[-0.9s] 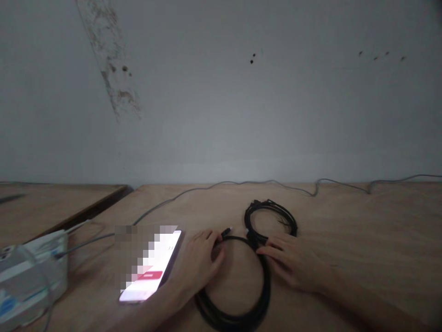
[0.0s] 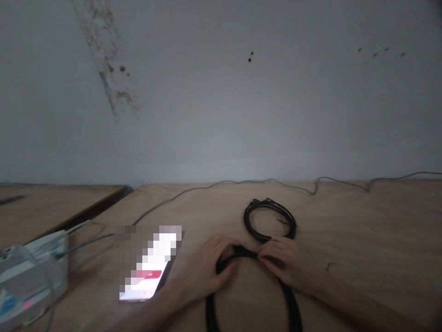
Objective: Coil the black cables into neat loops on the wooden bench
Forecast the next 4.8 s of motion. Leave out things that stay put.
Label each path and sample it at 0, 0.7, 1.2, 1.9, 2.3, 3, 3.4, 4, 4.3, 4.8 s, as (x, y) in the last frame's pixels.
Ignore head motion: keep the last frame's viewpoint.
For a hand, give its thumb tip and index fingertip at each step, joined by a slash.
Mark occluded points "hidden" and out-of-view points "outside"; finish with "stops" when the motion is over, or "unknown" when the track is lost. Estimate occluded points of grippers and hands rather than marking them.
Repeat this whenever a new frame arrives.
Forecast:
thin black twist tie: (329, 267) (329, 267) hidden hidden (282, 257) (279, 258) (276, 259) (267, 257) (265, 261) (263, 260)
left hand: (233, 266)/(243, 248) (226, 256)/(226, 253) (224, 255)/(225, 255) (224, 257)/(224, 255) (228, 260)/(217, 262) (231, 261)/(222, 263) stops
right hand: (264, 259)/(258, 261) (287, 247)/(285, 254) unknown

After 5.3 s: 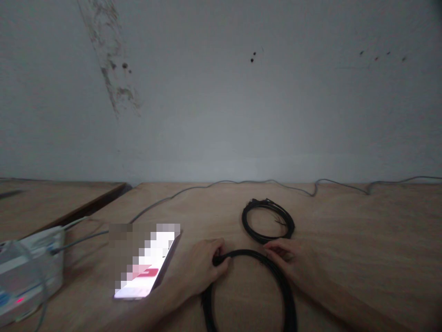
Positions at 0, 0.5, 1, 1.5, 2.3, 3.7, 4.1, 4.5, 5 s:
right hand: (268, 249)/(264, 250) (269, 274)/(256, 267) (264, 261)/(258, 262) (261, 258)/(260, 259) unknown

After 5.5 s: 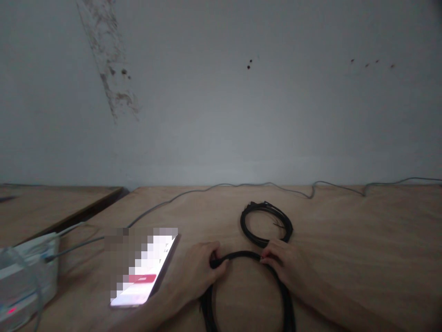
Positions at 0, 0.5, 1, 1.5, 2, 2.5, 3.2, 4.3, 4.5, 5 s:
right hand: (265, 257)/(263, 263) (269, 256)/(260, 265) (270, 256)/(261, 262) (263, 260)/(256, 260) (265, 258)/(259, 260) (261, 257)/(255, 260) (264, 257)/(256, 260) (262, 260)/(255, 247) stops

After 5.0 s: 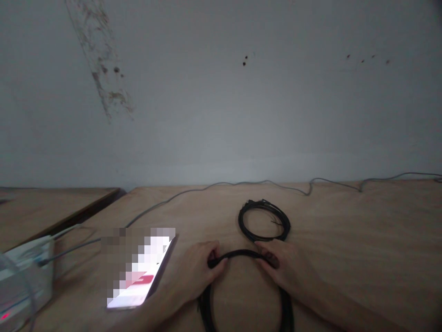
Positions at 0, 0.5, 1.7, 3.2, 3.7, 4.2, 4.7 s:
right hand: (261, 258)/(253, 246) (263, 261)/(252, 253) (263, 258)/(259, 253) (263, 260)/(258, 260) (262, 255)/(253, 247) (263, 255)/(258, 258) (269, 258)/(260, 263)

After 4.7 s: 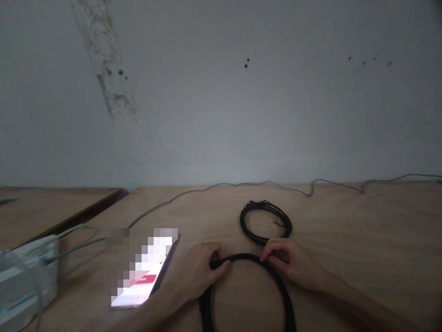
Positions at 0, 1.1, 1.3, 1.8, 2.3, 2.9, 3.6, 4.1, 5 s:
right hand: (270, 259)/(262, 264) (264, 255)/(260, 245) (263, 256)/(264, 255) (272, 255)/(265, 258) (270, 255)/(260, 260) (269, 254)/(262, 260) (274, 257)/(265, 257) (271, 256)/(263, 261) (264, 256)/(261, 261)

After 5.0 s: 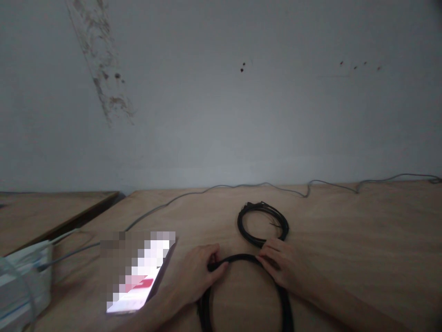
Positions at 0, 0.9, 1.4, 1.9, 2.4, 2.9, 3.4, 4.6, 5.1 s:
right hand: (261, 257)/(259, 262) (260, 259)/(260, 265) (263, 257)/(257, 260) (262, 255)/(259, 261) (264, 256)/(259, 258) (276, 262)/(267, 265) (265, 256)/(257, 253) (275, 261)/(276, 256) unknown

